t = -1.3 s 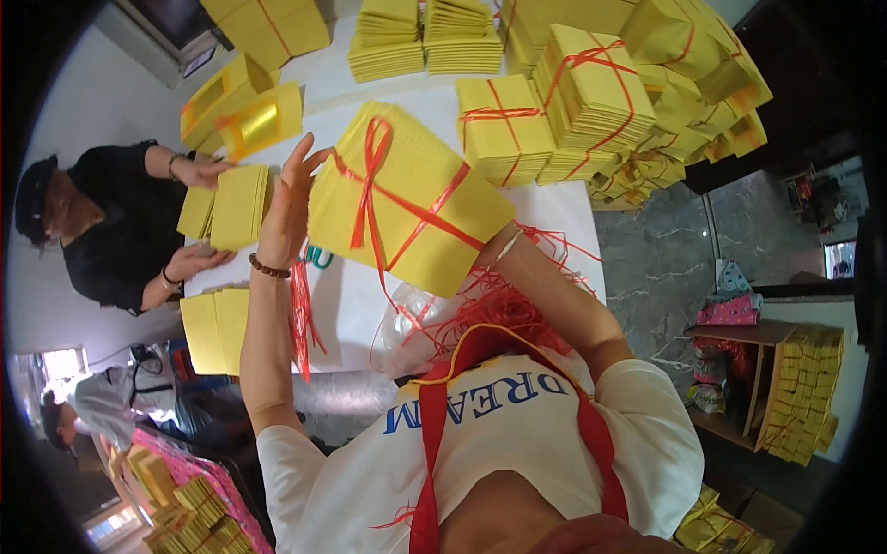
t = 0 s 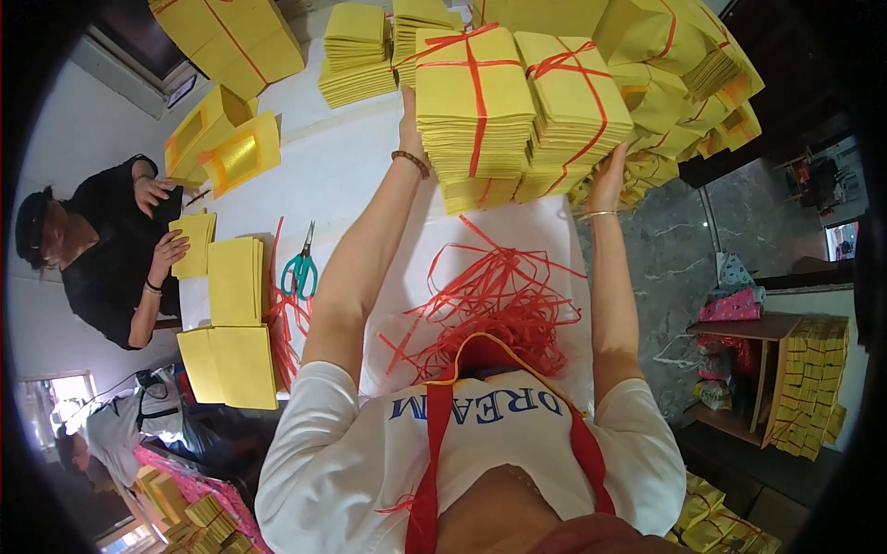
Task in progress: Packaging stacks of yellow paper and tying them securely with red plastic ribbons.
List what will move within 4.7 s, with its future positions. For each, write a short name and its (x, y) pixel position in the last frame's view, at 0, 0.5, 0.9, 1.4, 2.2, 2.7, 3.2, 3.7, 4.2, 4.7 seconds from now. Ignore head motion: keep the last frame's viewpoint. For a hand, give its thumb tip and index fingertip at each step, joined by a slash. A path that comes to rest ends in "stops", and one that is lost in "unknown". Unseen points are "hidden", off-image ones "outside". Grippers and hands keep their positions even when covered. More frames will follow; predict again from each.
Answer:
untied stack of folded yellow paper: (355, 33) (355, 33) (355, 33) (355, 33) (354, 32) (322, 37) (255, 218) (345, 255) (370, 260) (373, 254)
left hand: (405, 88)/(437, 88) (429, 139)/(451, 128) (429, 145)/(436, 136) (333, 115)/(349, 123) (350, 33)/(348, 47) (308, 29)/(312, 28) (237, 202)/(245, 186) (347, 278)/(324, 245) (374, 300)/(321, 241) (375, 284)/(337, 241)
right hand: (628, 141)/(607, 125) (625, 130)/(606, 113) (628, 155)/(619, 141) (433, 264)/(431, 251) (413, 276)/(411, 256) (412, 280)/(409, 261) (401, 262)/(396, 235) (397, 248)/(402, 208) (419, 267)/(407, 205) (413, 273)/(409, 212)

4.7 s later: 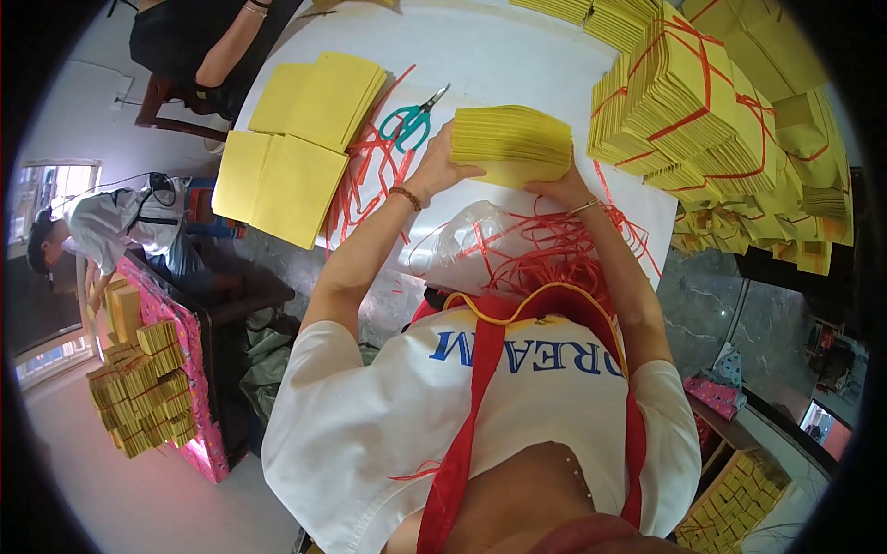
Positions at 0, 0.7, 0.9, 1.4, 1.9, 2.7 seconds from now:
untied stack of folded yellow paper: (511, 144) (514, 119) (513, 116) (513, 122) (513, 120) (518, 128)
left hand: (484, 174)/(466, 115) (494, 143)/(465, 86) (488, 145)/(461, 81) (503, 177)/(461, 98) (499, 184)/(459, 105) (497, 135)/(481, 56)
right hand: (524, 185)/(548, 130) (540, 169)/(543, 131) (542, 163)/(562, 92) (518, 170)/(517, 132) (513, 162)/(521, 122) (527, 132)/(525, 89)

